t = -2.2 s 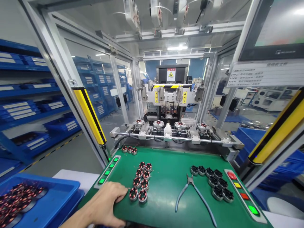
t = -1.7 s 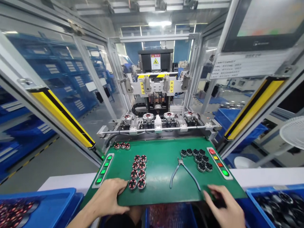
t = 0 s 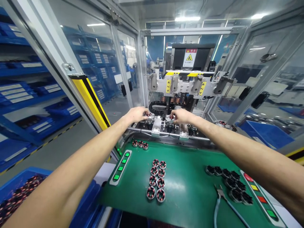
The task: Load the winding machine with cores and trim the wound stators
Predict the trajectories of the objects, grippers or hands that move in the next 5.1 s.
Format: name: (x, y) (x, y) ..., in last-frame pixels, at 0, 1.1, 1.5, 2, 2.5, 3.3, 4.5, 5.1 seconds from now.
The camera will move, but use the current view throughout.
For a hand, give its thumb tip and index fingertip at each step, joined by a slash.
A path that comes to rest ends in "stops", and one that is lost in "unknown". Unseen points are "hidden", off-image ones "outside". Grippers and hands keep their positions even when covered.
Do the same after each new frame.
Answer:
copper-wound stator: (149, 116) (151, 117) (150, 117) (150, 110) (177, 168) (170, 168) (172, 165) (172, 165)
copper-wound stator: (171, 117) (172, 117) (171, 117) (174, 111) (187, 169) (179, 172) (180, 168) (180, 168)
left hand: (149, 118)/(148, 114) (153, 118)/(152, 115) (152, 119)/(151, 115) (151, 113)/(152, 109) (178, 173)/(180, 162) (175, 174)/(176, 164) (195, 122)/(194, 118) (199, 122)/(197, 118)
right hand: (172, 122)/(171, 118) (172, 121)/(172, 119) (172, 121)/(173, 119) (172, 113)/(173, 113) (189, 171)/(190, 174) (182, 177)/(177, 172) (217, 125)/(219, 122) (220, 122)/(221, 121)

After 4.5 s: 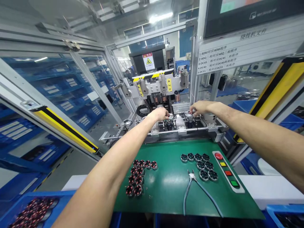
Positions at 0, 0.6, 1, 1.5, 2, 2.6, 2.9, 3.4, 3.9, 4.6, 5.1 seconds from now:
copper-wound stator: (168, 116) (169, 115) (170, 115) (169, 114) (159, 175) (150, 176) (151, 173) stops
copper-wound stator: (192, 111) (192, 109) (195, 106) hidden hidden (157, 176) (158, 173) stops
black unwound stator core: (204, 175) (204, 175) (204, 175) (204, 175) (204, 175) (204, 175) (204, 175) (204, 175) (205, 175) (149, 147) (127, 118)
black unwound stator core: (213, 175) (213, 175) (213, 175) (213, 175) (213, 175) (213, 175) (213, 175) (216, 175) (217, 179) (165, 145) (151, 112)
left hand: (169, 119)/(168, 115) (171, 118)/(170, 114) (172, 118)/(171, 115) (173, 115)/(171, 112) (161, 177)/(160, 163) (150, 179)/(150, 177) (150, 177)/(150, 174) (184, 190)/(184, 183) (209, 182)/(208, 180) (145, 153)/(146, 142) (130, 117)/(128, 116)
right hand: (190, 116)/(192, 113) (192, 113)/(192, 112) (193, 111)/(195, 110) outside unknown

